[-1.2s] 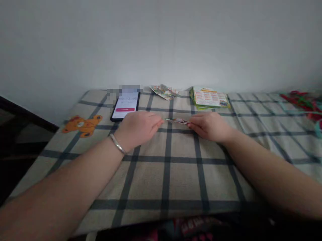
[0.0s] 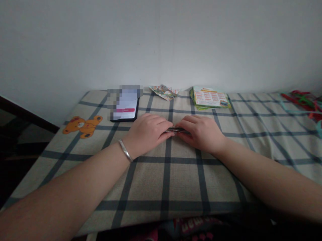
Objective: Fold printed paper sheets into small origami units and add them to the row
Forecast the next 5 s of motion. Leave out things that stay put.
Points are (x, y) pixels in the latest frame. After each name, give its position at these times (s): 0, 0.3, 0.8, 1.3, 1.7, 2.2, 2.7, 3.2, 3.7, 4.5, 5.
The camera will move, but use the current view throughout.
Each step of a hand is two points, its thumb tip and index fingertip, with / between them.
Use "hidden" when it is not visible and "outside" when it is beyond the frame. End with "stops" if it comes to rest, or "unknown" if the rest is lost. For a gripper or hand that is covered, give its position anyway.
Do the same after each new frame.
folded printed paper origami unit: (176, 129) (175, 129) (173, 126) (174, 120) (174, 123) (184, 109) (161, 95) (158, 91) stops
printed calendar paper sheet: (210, 96) (210, 96) (210, 96) (210, 96) (210, 96) (210, 96) (210, 96) (210, 96) (210, 96) (207, 91) (202, 92)
left hand: (174, 134)/(169, 130) (172, 131)/(167, 132) (168, 127)/(165, 128) (162, 123)/(163, 124) (164, 125)/(164, 124) (162, 128)/(163, 126) stops
right hand: (177, 133)/(178, 129) (177, 132)/(180, 132) (180, 128)/(184, 130) (187, 122)/(185, 116) (186, 127)/(182, 124) (194, 114)/(194, 114) (168, 100)/(167, 102) (167, 97)/(161, 91) (197, 103)/(195, 96) (200, 100)/(199, 101) (200, 101)/(202, 104)

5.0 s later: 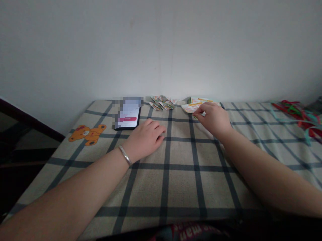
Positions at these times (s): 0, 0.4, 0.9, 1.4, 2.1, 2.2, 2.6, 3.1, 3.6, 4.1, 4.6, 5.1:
printed calendar paper sheet: (197, 106) (191, 117) (181, 126) (180, 127) (180, 132) (180, 133) (177, 134) (181, 145) (183, 148) (182, 143) (181, 139) (181, 138)
left hand: (163, 137)/(164, 134) (162, 136)/(165, 125) (166, 139)/(169, 133) (168, 142)/(168, 141) (165, 143)/(163, 144) (167, 145)/(164, 147) (170, 152)/(165, 152) (164, 145)/(168, 138) (165, 146)/(171, 141) (167, 142)/(173, 134) (170, 149)/(175, 140) (171, 149)/(174, 141)
right hand: (195, 113)/(197, 116) (194, 127)/(194, 128) (188, 141)/(187, 142) (187, 141)/(190, 145) (186, 148)/(187, 147) (185, 150)/(185, 149) (185, 147)/(186, 147) (192, 160)/(194, 161) (192, 151)/(191, 156) (185, 137)/(184, 138) (183, 131)/(182, 133) (183, 131)/(181, 132)

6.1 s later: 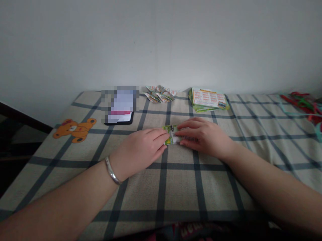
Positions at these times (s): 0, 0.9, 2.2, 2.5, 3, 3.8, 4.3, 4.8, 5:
printed calendar paper sheet: (174, 135) (174, 134) (178, 134) (179, 134) (180, 133) (181, 134) (180, 134) (178, 133) (175, 131)
left hand: (166, 146)/(170, 136) (166, 145)/(169, 137) (164, 148)/(171, 139) (166, 147)/(171, 138) (172, 143)/(172, 136) (175, 144)/(178, 132) (174, 142)/(175, 130) (173, 137)/(173, 127) (163, 126)/(162, 117)
right hand: (181, 143)/(176, 135) (181, 143)/(177, 136) (189, 141)/(186, 132) (192, 127)/(189, 123) (189, 127)/(190, 125) (189, 128)/(191, 125) (187, 129)/(191, 126) (189, 125)/(191, 126) (187, 123)/(192, 122)

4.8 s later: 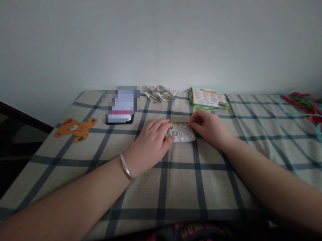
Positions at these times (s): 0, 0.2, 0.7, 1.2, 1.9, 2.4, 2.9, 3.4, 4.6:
printed calendar paper sheet: (179, 133) (176, 130) (173, 129) (173, 129) (173, 130) (173, 131) (175, 133) stops
left hand: (173, 137)/(174, 127) (164, 126)/(163, 117) (164, 125)/(164, 118) (164, 124)/(167, 117) (161, 122)/(165, 117) (162, 123)/(168, 118) (162, 127)/(168, 123) (163, 127)/(167, 124) (160, 145)/(171, 137)
right hand: (190, 125)/(192, 125) (188, 123)/(192, 121) (187, 123)/(188, 118) (180, 128)/(180, 118) (183, 124)/(185, 123) (183, 125)/(182, 121) (184, 127)/(182, 124) (183, 128)/(181, 125) (183, 128)/(183, 127)

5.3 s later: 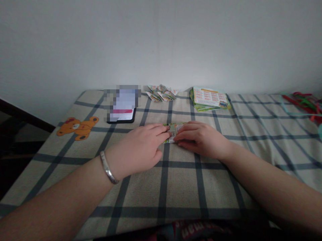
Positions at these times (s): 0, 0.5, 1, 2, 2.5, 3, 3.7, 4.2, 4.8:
left hand: (161, 147)/(172, 134) (160, 154)/(171, 141) (158, 154)/(172, 144) (160, 154)/(172, 144) (159, 154)/(173, 145) (154, 148)/(168, 146) (151, 144)/(162, 149) (159, 146)/(165, 146) (163, 145)/(164, 143)
right hand: (180, 144)/(175, 144) (180, 145)/(175, 145) (181, 146)/(175, 147) (185, 147)/(173, 146) (187, 145)/(177, 148) (196, 143)/(184, 148) (200, 141)/(193, 149) (201, 141)/(197, 146) (184, 145)/(181, 138)

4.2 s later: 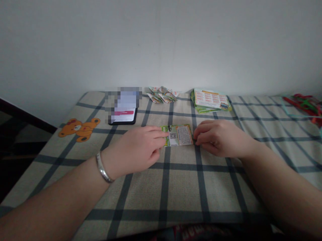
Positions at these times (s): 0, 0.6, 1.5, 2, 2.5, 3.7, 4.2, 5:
printed calendar paper sheet: (177, 135) (176, 135) (176, 133) (178, 134) (178, 135) (179, 135) (178, 131) (182, 148)
left hand: (160, 148)/(165, 147) (164, 146)/(165, 144) (171, 138)/(172, 140) (168, 136)/(169, 141) (164, 138)/(165, 141) (170, 140)/(167, 141) (164, 136)/(162, 137) (167, 141)/(170, 142)
right hand: (202, 142)/(198, 148) (185, 147)/(181, 140) (180, 143)/(179, 144) (188, 142)/(185, 145) (189, 143)/(187, 145) (192, 139)/(189, 142) (196, 136)/(196, 135) (193, 164)/(190, 160)

